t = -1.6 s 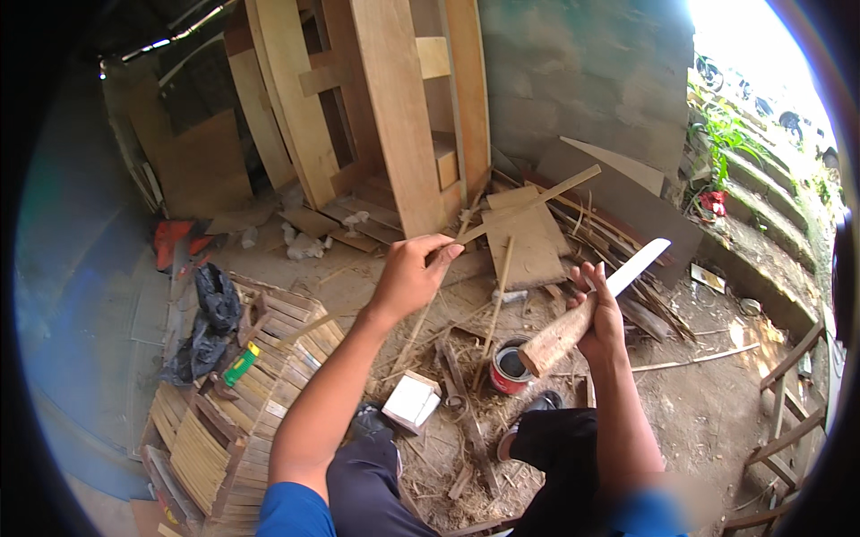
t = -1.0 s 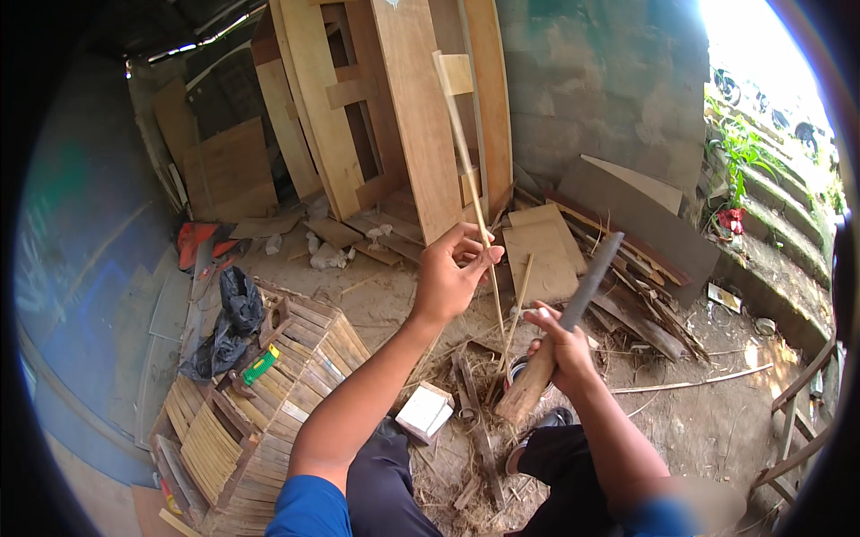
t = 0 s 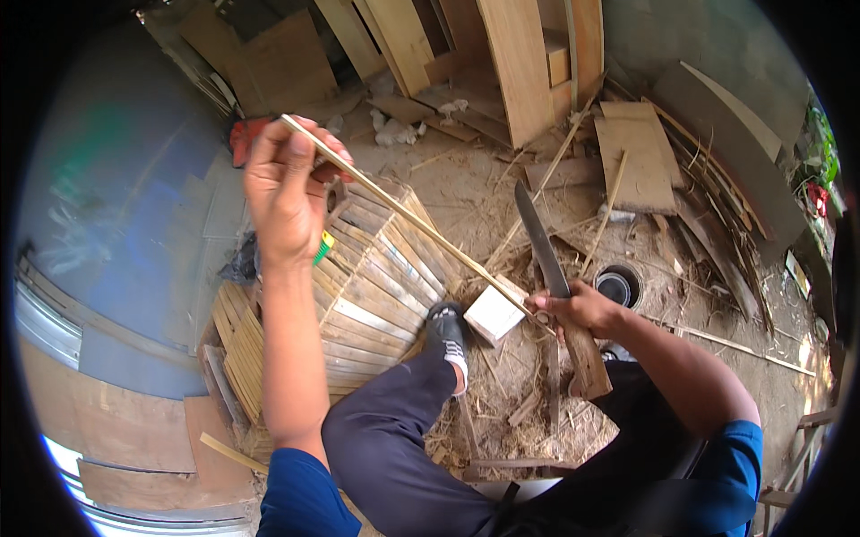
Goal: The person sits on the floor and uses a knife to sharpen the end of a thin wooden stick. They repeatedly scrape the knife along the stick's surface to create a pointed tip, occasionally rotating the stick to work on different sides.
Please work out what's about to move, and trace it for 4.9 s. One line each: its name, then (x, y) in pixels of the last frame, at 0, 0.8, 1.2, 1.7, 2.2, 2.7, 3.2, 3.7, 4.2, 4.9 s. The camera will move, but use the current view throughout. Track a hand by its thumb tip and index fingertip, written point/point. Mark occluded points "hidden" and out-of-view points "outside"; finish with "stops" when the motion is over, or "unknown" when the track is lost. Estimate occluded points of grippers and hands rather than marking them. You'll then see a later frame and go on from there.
thin wooden stick: (419, 224) (401, 261) (394, 291) (379, 285) (388, 282) (379, 286) (381, 293) (364, 288) (376, 302) (380, 308)
large knife with wooden handle: (562, 295) (525, 308) (460, 351) (456, 347) (466, 339) (459, 342) (462, 340) (452, 345) (434, 376) (445, 360)
left hand: (295, 138)/(310, 124) (310, 207)/(303, 199) (310, 260)/(289, 255) (286, 255)/(274, 263) (282, 241)/(273, 253) (262, 251)/(255, 266) (253, 257)/(248, 272) (248, 263)/(253, 262) (266, 286)/(270, 274) (279, 298)/(280, 278)
right hand: (538, 300)/(536, 307) (534, 334)/(524, 266) (529, 416)/(489, 357) (535, 437)/(490, 360) (543, 419)/(489, 352) (541, 419)/(486, 348) (538, 414)/(482, 347) (538, 418)/(490, 346) (527, 447)/(477, 373) (536, 429)/(475, 359)

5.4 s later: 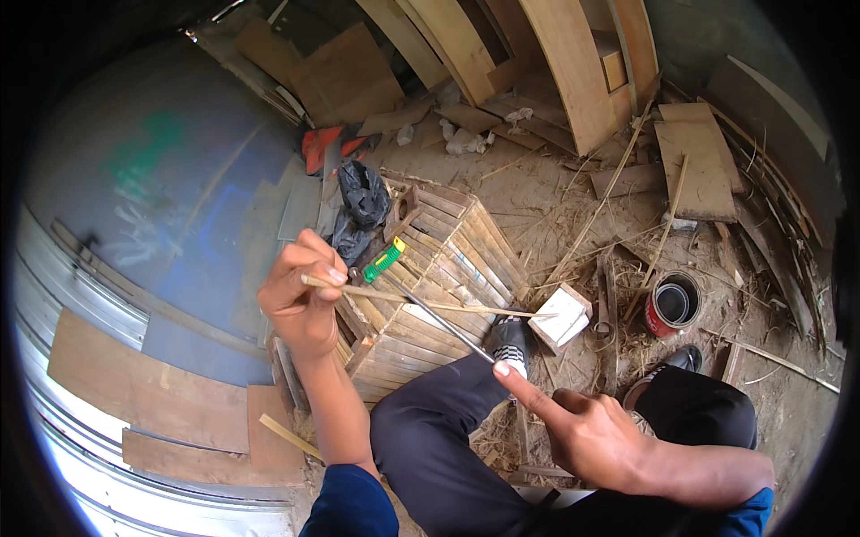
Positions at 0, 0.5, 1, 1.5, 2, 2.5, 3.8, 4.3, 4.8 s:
thin wooden stick: (427, 303) (443, 295) (459, 298) (449, 297) (457, 286) (471, 284) (681, 184) (675, 199) (653, 187)
large knife with wooden handle: (490, 360) (506, 346) (545, 338) (544, 341) (540, 339) (586, 294) (755, 261) (758, 249) (755, 249)
left hand: (340, 289)/(339, 277) (358, 284)/(357, 282) (432, 284)/(430, 282) (374, 286)/(379, 275) (357, 288)/(362, 274) (374, 273)/(379, 264) (509, 176)/(521, 176) (499, 170)/(521, 170) (479, 173)/(524, 172)
right hand: (570, 422)/(518, 353) (581, 405)/(528, 340) (588, 390)/(547, 329) (608, 404)/(552, 340) (599, 410)/(549, 347) (624, 363)/(601, 292) (782, 209)/(760, 201) (774, 206)/(761, 190) (770, 209)/(753, 197)

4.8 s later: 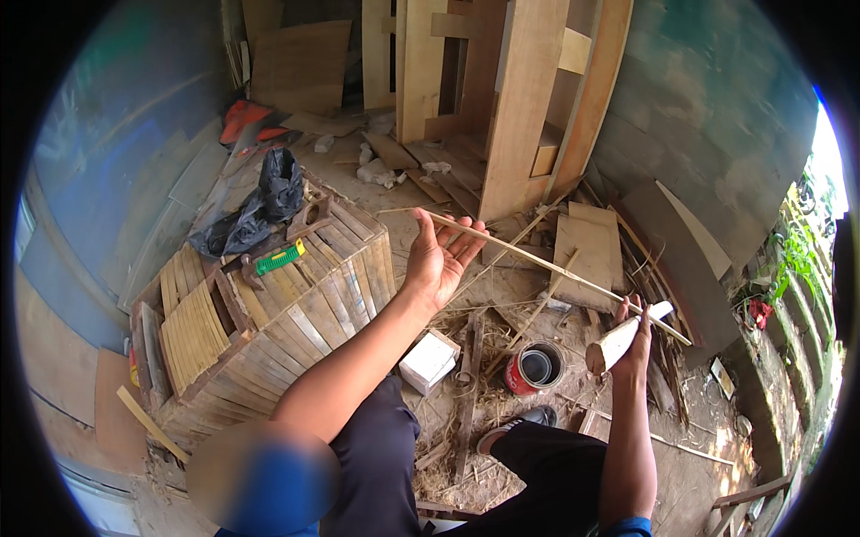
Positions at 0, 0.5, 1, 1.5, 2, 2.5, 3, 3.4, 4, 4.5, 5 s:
thin wooden stick: (554, 267) (554, 266) (597, 286) (433, 234) (368, 237) (402, 236) (394, 232) (429, 230) (446, 211) (392, 231) (374, 235)
large knife with wooden handle: (628, 333) (630, 335) (585, 325) (592, 292) (610, 303) (612, 306) (608, 302) (612, 321) (608, 342) (576, 346) (423, 426)
left hand: (414, 209)/(450, 222) (422, 209)/(459, 220) (481, 267)/(485, 259) (458, 243)/(457, 241) (380, 226)/(386, 222) (394, 216)/(407, 230) (387, 207)/(391, 224) (411, 196)/(424, 214) (428, 154)/(429, 202) (359, 181)/(381, 231) (330, 190)/(360, 238)
right hand: (650, 306)/(636, 294) (653, 310)/(645, 299) (612, 279)/(600, 282) (593, 262)/(578, 260) (609, 278)/(596, 278) (613, 278)/(599, 279) (610, 275)/(595, 276) (612, 296)/(597, 299) (597, 336)/(588, 340) (573, 339)/(584, 325) (416, 436)/(432, 416)

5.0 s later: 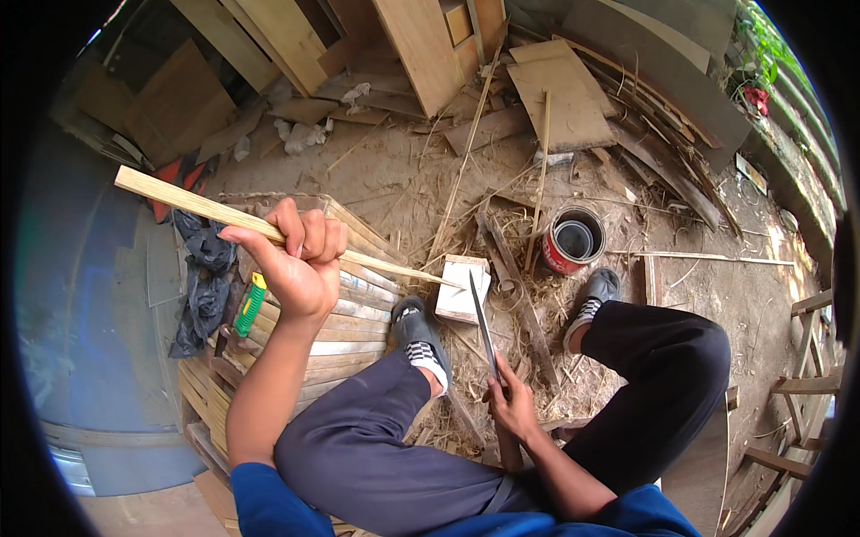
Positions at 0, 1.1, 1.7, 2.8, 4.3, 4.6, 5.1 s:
thin wooden stick: (298, 239) (334, 254) (330, 256) (313, 275) (312, 289) (315, 278) (323, 281)
large knife with wooden handle: (494, 369) (490, 348) (481, 338) (483, 363) (466, 385) (473, 379) (470, 367)
left hand: (210, 237)/(288, 252) (206, 254)/(294, 269) (209, 259)/(299, 270) (184, 271)/(264, 286) (184, 288)/(259, 295) (190, 278)/(269, 290) (203, 283)/(279, 295)
right hand: (493, 383)/(497, 354) (485, 358)/(484, 331) (487, 355)/(487, 327) (473, 364)/(474, 363) (472, 390)/(466, 411) (475, 381)/(467, 402) (475, 377)/(471, 395)

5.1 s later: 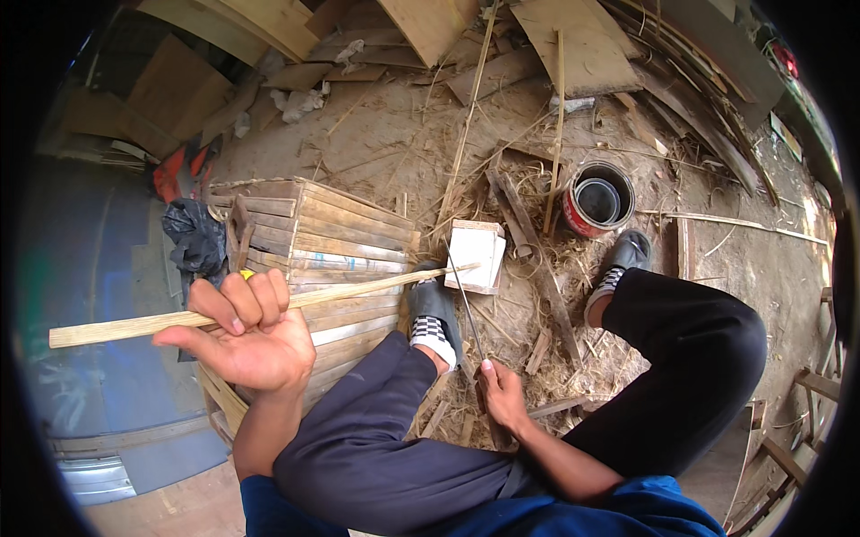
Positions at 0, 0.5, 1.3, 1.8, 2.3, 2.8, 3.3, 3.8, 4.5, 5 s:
thin wooden stick: (275, 305) (273, 297) (278, 296) (275, 306) (267, 298) (258, 293) (251, 228) (232, 262) (240, 248) (237, 292)
large knife with wooden handle: (480, 349) (487, 343) (497, 343) (490, 340) (494, 349) (496, 341) (504, 344) (502, 341) (486, 339) (464, 320)
left hand: (153, 337)/(231, 329) (156, 329)/(246, 318) (154, 338)/(254, 323) (149, 352)/(249, 333) (147, 338)/(234, 325) (152, 321)/(230, 316) (166, 205)/(243, 221) (165, 248)/(244, 248) (159, 253)/(257, 260) (155, 321)/(250, 313)
right hand: (485, 361)/(481, 378) (494, 360)/(490, 377) (498, 353)/(497, 371) (497, 352)/(499, 369) (493, 353)/(490, 378) (495, 347)/(492, 366) (492, 368)/(504, 357) (495, 374)/(500, 373) (478, 375)/(480, 371) (458, 351)/(457, 342)

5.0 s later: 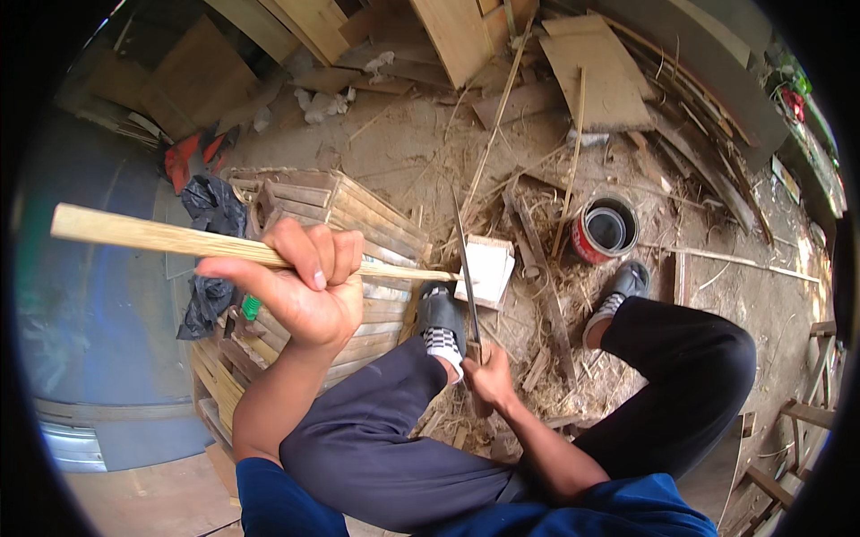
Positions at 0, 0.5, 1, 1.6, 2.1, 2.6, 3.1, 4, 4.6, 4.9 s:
thin wooden stick: (289, 258) (302, 276) (301, 273) (300, 263) (314, 262) (333, 275) (336, 269) (351, 267) (345, 276) (339, 270)
large knife with wooden handle: (474, 329) (481, 309) (486, 313) (469, 325) (490, 332) (463, 328) (480, 329) (472, 325) (486, 328) (482, 330)
left hand: (191, 273)/(297, 282) (187, 290)/(295, 300) (182, 290)/(289, 296) (179, 281)/(289, 291) (193, 249)/(270, 296) (183, 257)/(250, 306) (188, 252)/(242, 304) (209, 252)/(250, 303) (185, 252)/(255, 310) (183, 243)/(247, 298)

